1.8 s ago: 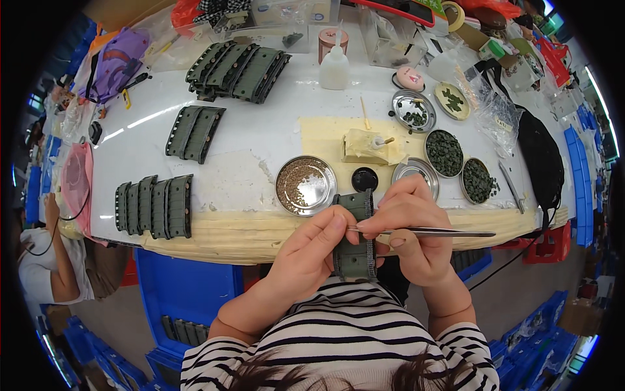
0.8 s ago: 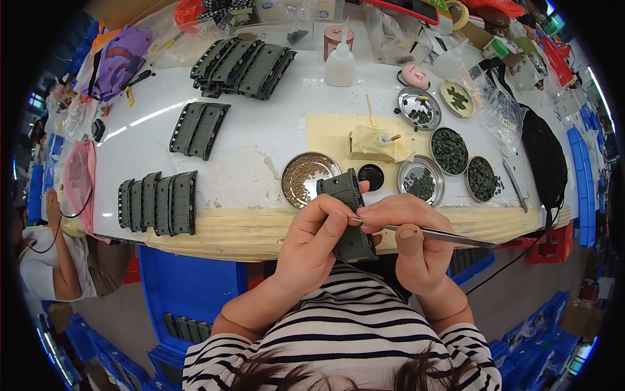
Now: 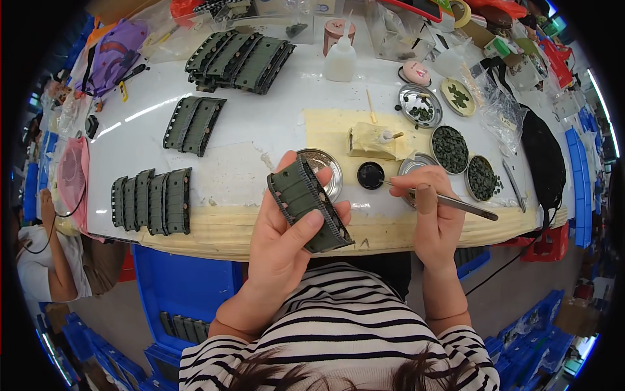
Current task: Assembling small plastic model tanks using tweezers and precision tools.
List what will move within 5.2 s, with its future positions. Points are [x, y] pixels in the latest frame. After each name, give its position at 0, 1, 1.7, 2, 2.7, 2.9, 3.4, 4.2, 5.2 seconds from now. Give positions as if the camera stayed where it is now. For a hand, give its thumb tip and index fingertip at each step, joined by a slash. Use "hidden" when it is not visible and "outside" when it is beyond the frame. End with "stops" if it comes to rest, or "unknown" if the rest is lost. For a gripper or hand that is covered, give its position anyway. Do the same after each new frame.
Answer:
metal tweezers: [441, 199] [420, 190] [437, 240] [428, 240] [421, 246] [419, 248] [419, 245] [415, 249] [414, 257]
left hand: [319, 212]/[303, 161] [297, 202]/[299, 172] [299, 200]/[300, 173] [306, 199]/[306, 172] [305, 197]/[309, 173] [305, 197]/[310, 173] [308, 198]/[316, 175] [309, 199]/[315, 176] [309, 197]/[310, 172]
right hand: [415, 185]/[396, 183] [388, 179]/[386, 175] [408, 235]/[388, 221] [388, 234]/[372, 222] [381, 239]/[368, 222] [381, 244]/[367, 225] [406, 253]/[372, 222] [390, 244]/[371, 226] [373, 251]/[367, 231]

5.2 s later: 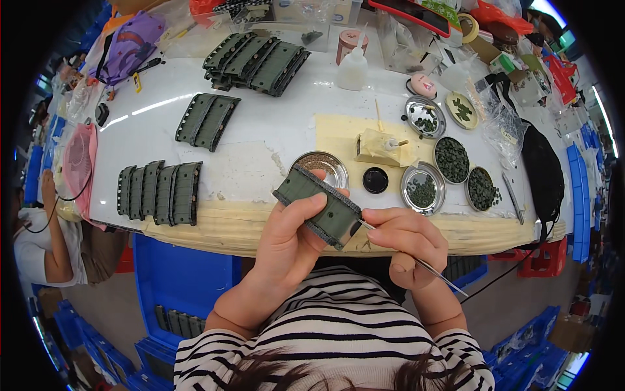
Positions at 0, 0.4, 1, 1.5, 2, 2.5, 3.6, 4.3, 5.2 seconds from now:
green plastic model tank hull: [317, 206] [319, 207] [321, 208] [320, 209] [321, 209] [322, 210] [319, 193] [310, 162] [258, 177]
metal tweezers: [414, 257] [413, 258] [412, 269] [407, 269] [412, 261] [412, 264] [443, 255] [432, 267] [358, 192]
left hand: [317, 196]/[319, 173] [317, 198]/[324, 174] [311, 199]/[327, 175] [314, 198]/[325, 175] [316, 197]/[326, 176] [315, 200]/[332, 178] [298, 178]/[318, 149] [266, 152]/[330, 157] [254, 172]/[249, 145]
right hand: [376, 251]/[371, 230] [375, 254]/[372, 229] [368, 285]/[372, 237] [364, 271]/[368, 237] [372, 260]/[366, 237] [377, 273]/[372, 241] [436, 280]/[405, 236] [400, 290]/[391, 244] [327, 196]/[328, 188]

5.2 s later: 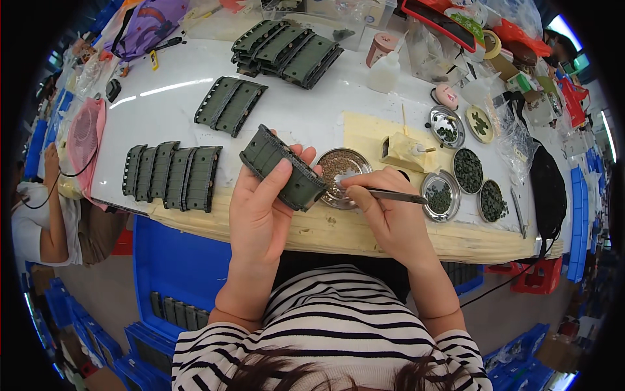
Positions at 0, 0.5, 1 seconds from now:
green plastic model tank hull: [283, 168] [299, 177] [353, 202]
metal tweezers: [382, 193] [414, 210] [428, 225]
left hand: [282, 162]/[275, 135] [300, 169]/[312, 171] [349, 187]/[360, 204]
right hand: [351, 194]/[353, 186] [371, 205]/[367, 189] [385, 226]/[375, 205]

